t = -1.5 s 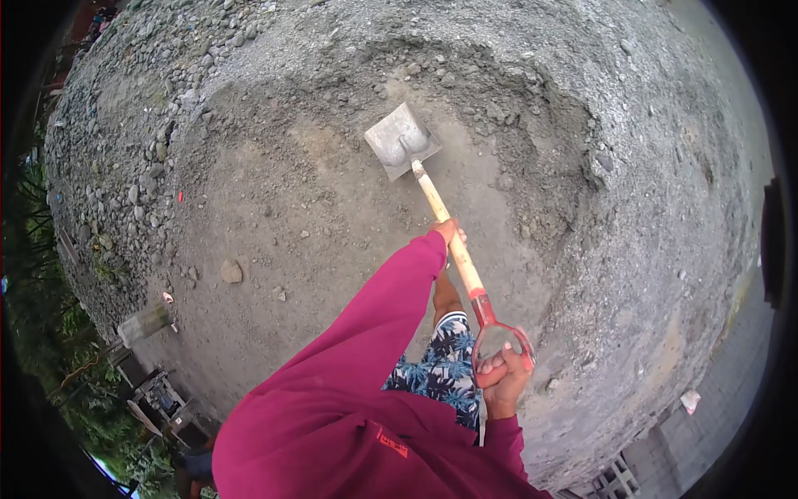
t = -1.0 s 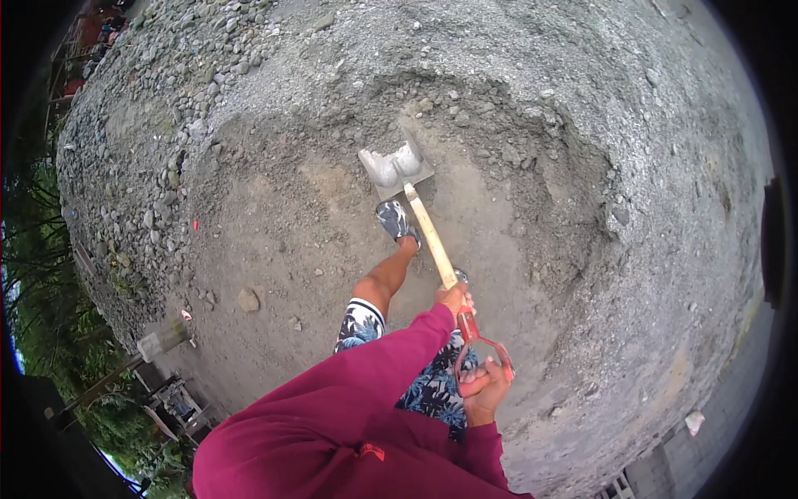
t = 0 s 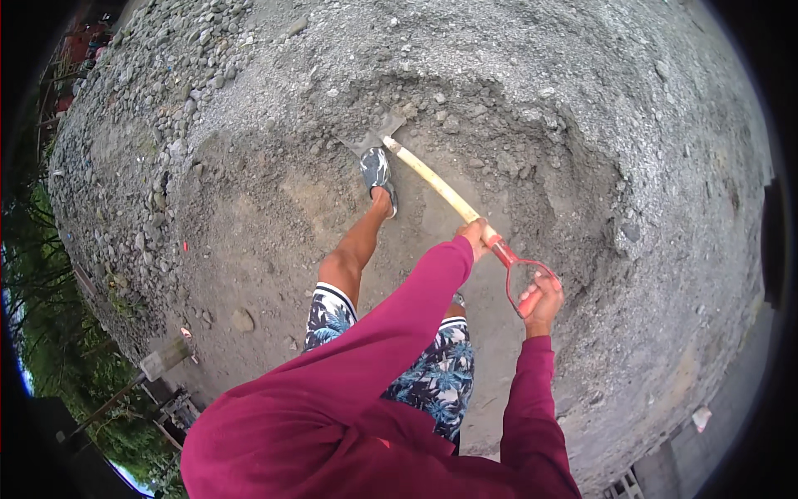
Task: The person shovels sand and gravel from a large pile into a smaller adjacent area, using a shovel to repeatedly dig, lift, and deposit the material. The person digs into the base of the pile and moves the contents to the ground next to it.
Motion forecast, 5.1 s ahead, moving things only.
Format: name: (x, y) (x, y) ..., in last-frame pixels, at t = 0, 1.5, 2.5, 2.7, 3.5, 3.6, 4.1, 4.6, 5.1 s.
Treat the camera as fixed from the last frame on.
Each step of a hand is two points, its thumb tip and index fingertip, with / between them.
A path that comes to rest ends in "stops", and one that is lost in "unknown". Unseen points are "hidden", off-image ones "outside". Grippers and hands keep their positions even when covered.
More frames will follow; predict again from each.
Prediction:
wooden shovel with red D-grip: (446, 193) (387, 390) (361, 393) (410, 339) (376, 211) (387, 224) (388, 214) (422, 220) (379, 267)
left hand: (481, 217)/(482, 222) (376, 358)/(378, 360) (397, 375)/(398, 377) (442, 329)/(442, 330) (432, 251)/(432, 257) (437, 251)/(439, 258) (432, 240)/(432, 245) (412, 188)/(414, 193) (362, 234)/(363, 239)
right hand: (542, 276)/(542, 274) (540, 447)/(542, 447) outside/(460, 489) (470, 482)/(488, 461) (471, 327)/(471, 311) (483, 323)/(477, 317) (486, 312)/(480, 304) (521, 290)/(519, 288) (507, 358)/(507, 356)

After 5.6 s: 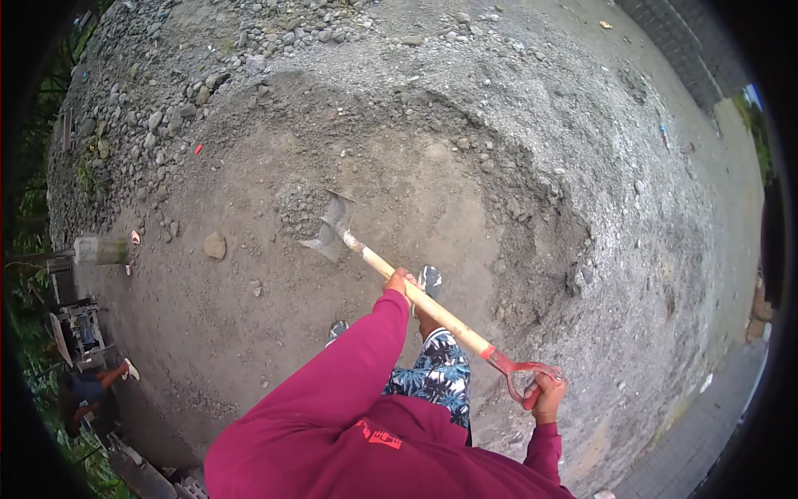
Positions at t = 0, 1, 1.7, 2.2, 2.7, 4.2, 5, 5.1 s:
wooden shovel with red D-grip: (416, 296) (280, 386) (528, 182) (576, 82) (560, 75) (507, 208) (384, 306) (356, 312)
left hand: (401, 267)/(401, 272) (272, 351)/(273, 353) (523, 202)/(520, 205) (577, 118)/(575, 120) (545, 100)/(543, 102) (502, 177)/(501, 181) (365, 284)/(370, 288) (338, 294)/(343, 297)
right hand: (539, 373)/(540, 372) (331, 446)/(333, 421) (561, 258)/(558, 253) (648, 112)/(643, 106) (609, 83)/(610, 86) (528, 317)/(527, 318) (546, 341)/(545, 333) (521, 328)/(518, 324)

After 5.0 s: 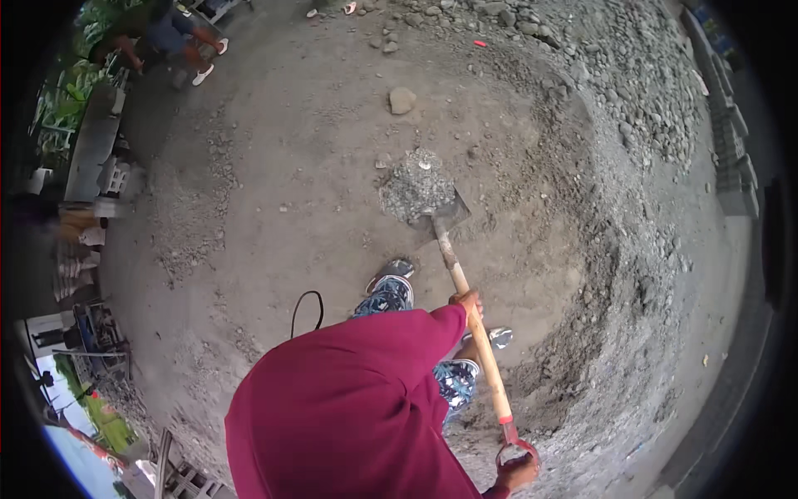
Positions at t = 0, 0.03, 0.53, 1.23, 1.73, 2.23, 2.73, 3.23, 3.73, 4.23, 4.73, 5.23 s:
wooden shovel with red D-grip: (474, 322) (456, 302) (235, 204) (503, 345) (605, 349) (664, 338) (657, 313) (628, 313) (602, 304) (578, 357) (527, 371) (246, 193)
left hand: (478, 293)/(475, 298) (457, 274)/(456, 279) (235, 188)/(239, 191) (490, 356)/(486, 356) (585, 351)/(581, 352) (640, 341)/(637, 341) (633, 314)/(630, 314) (618, 321)/(607, 323) (612, 287)/(609, 287) (593, 338)/(590, 340) (532, 341)/(528, 346) (237, 171)/(242, 175)
right hand: (516, 454)/(521, 450) (520, 434)/(522, 430) (223, 218)/(245, 192) (428, 475)/(441, 464) (574, 425)/(575, 418) (673, 397)/(673, 390) (660, 359)/(655, 359) (611, 374)/(609, 375) (573, 382)/(572, 379) (517, 458)/(517, 455) (531, 496)/(529, 491) (316, 221)/(333, 200)

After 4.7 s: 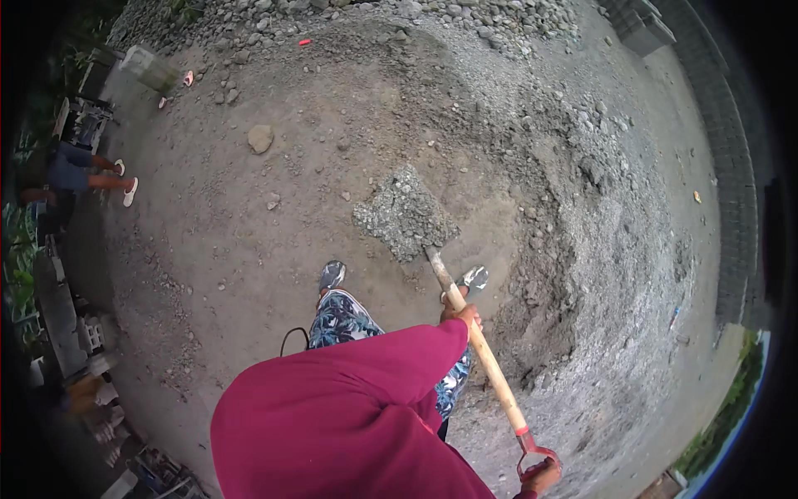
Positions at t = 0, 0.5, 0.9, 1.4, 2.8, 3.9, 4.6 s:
wooden shovel with red D-grip: (478, 338) (156, 293) (224, 280) (470, 341) (625, 301) (534, 281) (502, 352)
left hand: (473, 306)/(472, 311) (150, 273)/(155, 274) (238, 262)/(248, 264) (466, 344)/(462, 345) (604, 304)/(600, 303) (551, 271)/(543, 270) (523, 331)/(519, 332)
right hand: (539, 458)/(536, 454) (191, 302)/(199, 277) (219, 296)/(228, 272) (416, 480)/(431, 461) (636, 363)/(637, 360) (486, 356)/(482, 357) (435, 445)/(436, 441)

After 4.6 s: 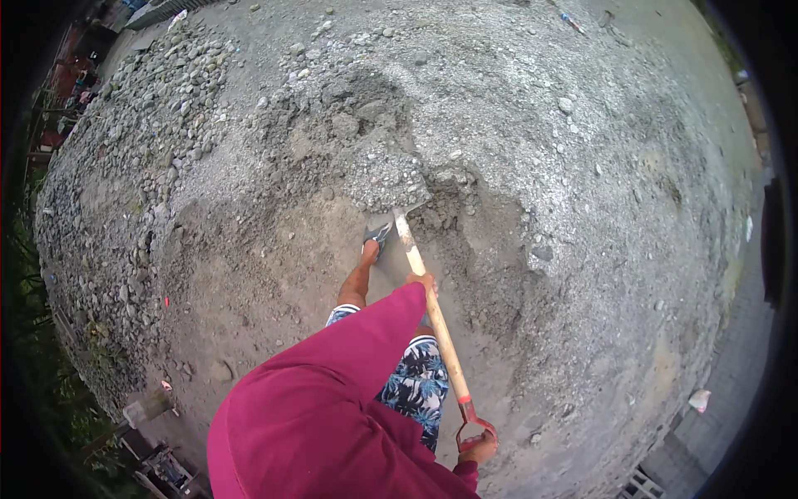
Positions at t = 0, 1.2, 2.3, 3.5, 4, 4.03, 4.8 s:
wooden shovel with red D-grip: (435, 314) outside (418, 400) (425, 213) (419, 245) (419, 247) (442, 375)
left hand: (431, 273)/(430, 279) outside (443, 382)/(441, 382) (428, 223)/(427, 230) (428, 213)/(425, 216) (428, 213)/(425, 215) (435, 339)/(437, 342)
right hand: (489, 432)/(485, 430) outside outside (433, 312)/(453, 291) (438, 361)/(438, 361) (438, 363)/(438, 363) (510, 480)/(508, 480)

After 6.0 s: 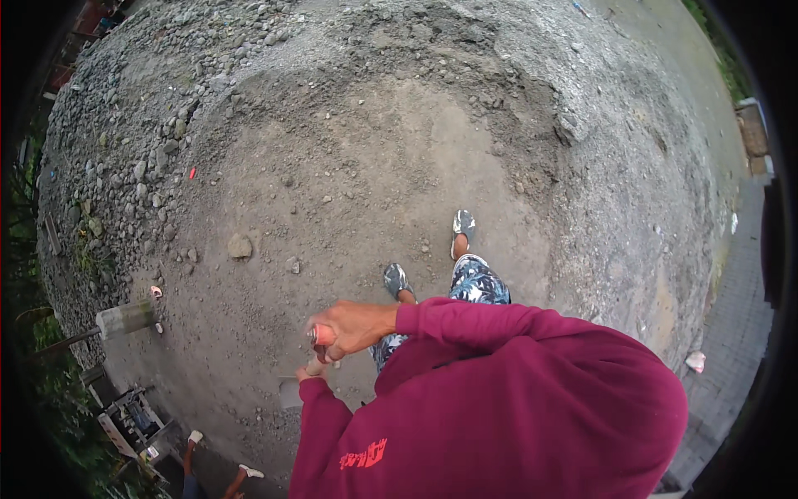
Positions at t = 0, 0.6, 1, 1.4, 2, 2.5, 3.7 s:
wooden shovel with red D-grip: (315, 366) (489, 192) (508, 144) (508, 124) (479, 107) (467, 111) (457, 218)
left hand: (311, 363)/(308, 364) (490, 215)/(486, 218) (508, 167)/(506, 172) (511, 157)/(511, 162) (485, 112)/(473, 124) (463, 97)/(461, 100) (420, 217)/(427, 218)
right hand: (335, 356)/(319, 340) (539, 286)/(542, 280) (539, 188)/(536, 191) (549, 167)/(546, 172) (506, 170)/(507, 170) (512, 171)/(510, 170) (587, 189)/(581, 194)

